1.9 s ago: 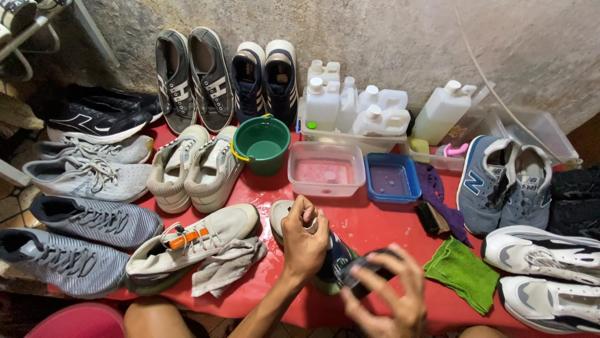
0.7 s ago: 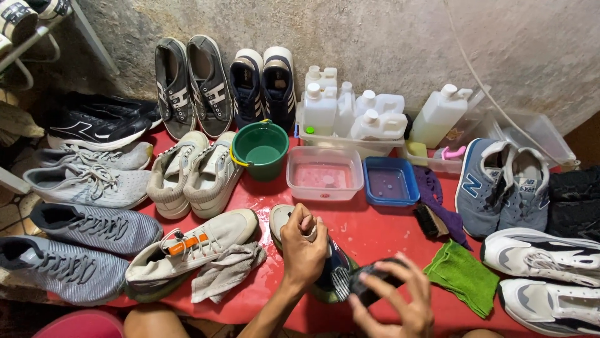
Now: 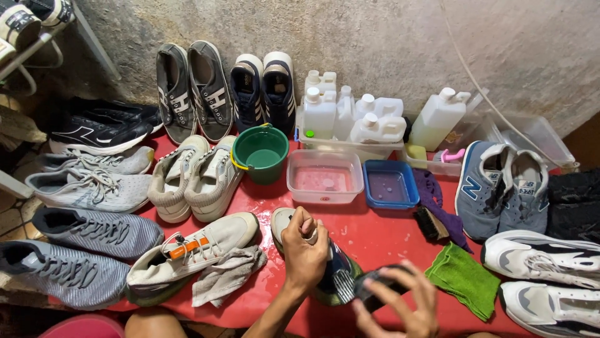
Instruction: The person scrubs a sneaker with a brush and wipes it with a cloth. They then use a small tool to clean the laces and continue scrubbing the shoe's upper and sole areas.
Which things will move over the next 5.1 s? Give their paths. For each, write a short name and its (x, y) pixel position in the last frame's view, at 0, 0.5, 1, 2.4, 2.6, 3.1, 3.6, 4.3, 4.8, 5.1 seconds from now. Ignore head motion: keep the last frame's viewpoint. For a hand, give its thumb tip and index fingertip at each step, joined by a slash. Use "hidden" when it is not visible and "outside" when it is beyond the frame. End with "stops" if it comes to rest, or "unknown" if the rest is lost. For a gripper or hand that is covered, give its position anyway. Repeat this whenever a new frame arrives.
black scrub brush: (379, 287) (377, 287) (371, 286) (374, 279) (370, 280) (376, 277) (367, 284) (362, 297) (359, 305) (371, 297)
right hand: (350, 306)/(358, 291) (348, 307)/(356, 291) (348, 306)/(354, 289) (342, 299)/(355, 285) (339, 301)/(350, 288) (346, 295)/(355, 281) (346, 297)/(352, 283) (344, 305)/(350, 290) (339, 317)/(343, 299) (344, 317)/(347, 299)

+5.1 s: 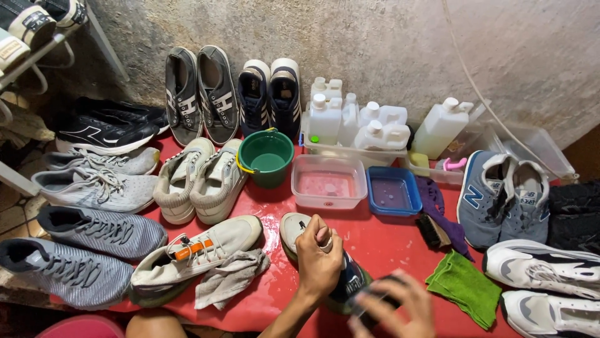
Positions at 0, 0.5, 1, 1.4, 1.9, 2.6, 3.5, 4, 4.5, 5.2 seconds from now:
right hand: (348, 320)/(352, 301) (355, 309)/(361, 297) (362, 306)/(366, 292) (350, 309)/(348, 307) (349, 312)/(352, 302) (345, 304)/(354, 293) (346, 305)/(347, 295) (359, 306)/(355, 298) (357, 310)/(360, 300) (356, 312)/(359, 301)

